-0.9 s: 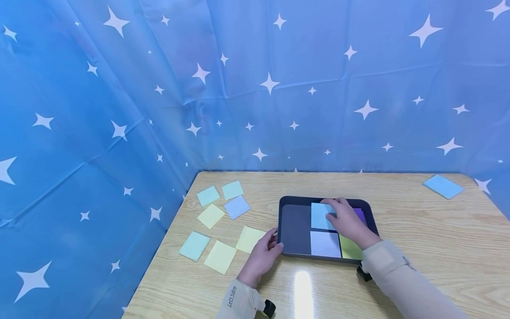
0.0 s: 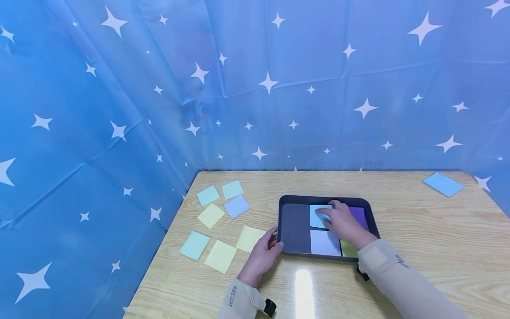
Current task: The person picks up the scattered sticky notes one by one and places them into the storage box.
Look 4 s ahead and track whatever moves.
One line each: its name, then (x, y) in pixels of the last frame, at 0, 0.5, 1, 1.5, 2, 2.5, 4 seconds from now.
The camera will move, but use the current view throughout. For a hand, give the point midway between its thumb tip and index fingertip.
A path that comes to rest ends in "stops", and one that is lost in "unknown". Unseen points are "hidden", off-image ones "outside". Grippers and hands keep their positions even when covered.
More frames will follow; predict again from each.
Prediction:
right hand: (326, 217) (327, 219) (337, 217) (344, 214) (357, 209) (370, 206) (425, 195)

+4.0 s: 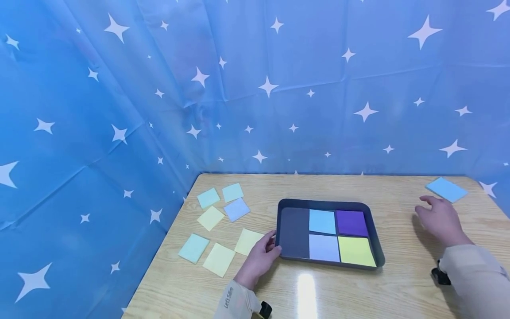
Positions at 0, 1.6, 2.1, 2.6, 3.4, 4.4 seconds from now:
light blue sticky note pad: (446, 190) (447, 188) (436, 189) (429, 193) (420, 205) (421, 213)
right hand: (427, 201) (434, 198) (437, 201) (434, 199) (430, 214) (437, 209)

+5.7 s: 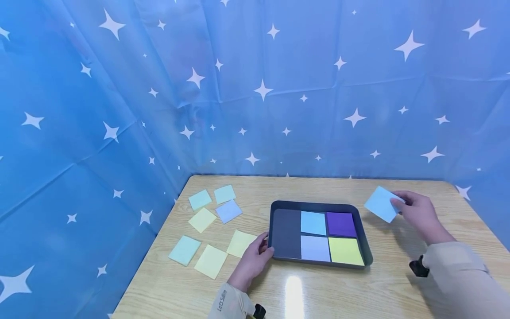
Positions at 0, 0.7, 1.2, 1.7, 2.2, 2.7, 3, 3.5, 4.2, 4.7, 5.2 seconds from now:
light blue sticky note pad: (384, 205) (369, 207) (353, 210) (338, 215) (328, 218) (322, 216) (317, 218) (314, 221) stops
right hand: (399, 195) (383, 196) (366, 201) (347, 205) (341, 208) (333, 206) (330, 207) (328, 211) (325, 212) (328, 211) (337, 213)

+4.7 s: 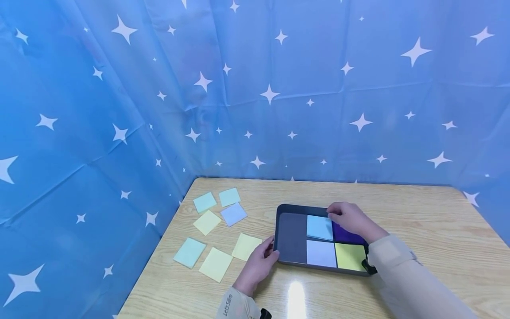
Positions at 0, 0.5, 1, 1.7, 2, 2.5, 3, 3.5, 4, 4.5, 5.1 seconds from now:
left hand: (284, 244) (283, 244) (283, 245) (283, 245) (283, 245) (283, 244) (283, 244) (283, 245) (275, 236) (258, 234) (254, 242)
right hand: (334, 215) (343, 217) (359, 227) (381, 248) (377, 255) (375, 282) stops

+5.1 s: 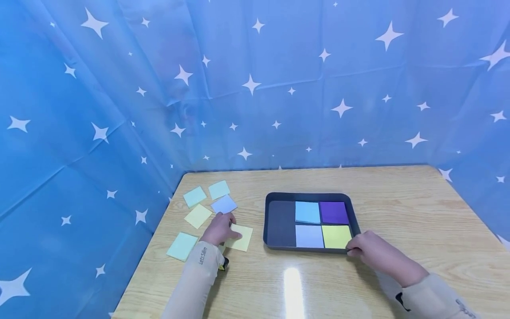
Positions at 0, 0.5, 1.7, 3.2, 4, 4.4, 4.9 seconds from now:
pale yellow sticky note pad: (238, 237) (239, 238) (240, 240) (258, 221) (278, 225) (281, 234) (283, 235)
left hand: (245, 232) (245, 230) (251, 234) (256, 213) (277, 216) (282, 224) (282, 225)

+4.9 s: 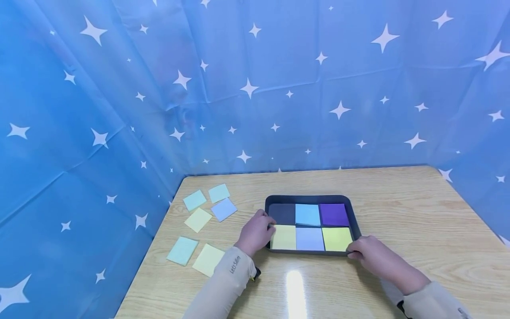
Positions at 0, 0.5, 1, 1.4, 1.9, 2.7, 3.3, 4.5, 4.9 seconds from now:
pale yellow sticky note pad: (209, 261) (209, 261) (209, 261) (209, 261) (209, 261) (210, 262) (217, 257) (220, 255) (222, 255)
left hand: (282, 227) (281, 227) (281, 226) (278, 223) (260, 230) (231, 255) (234, 247) stops

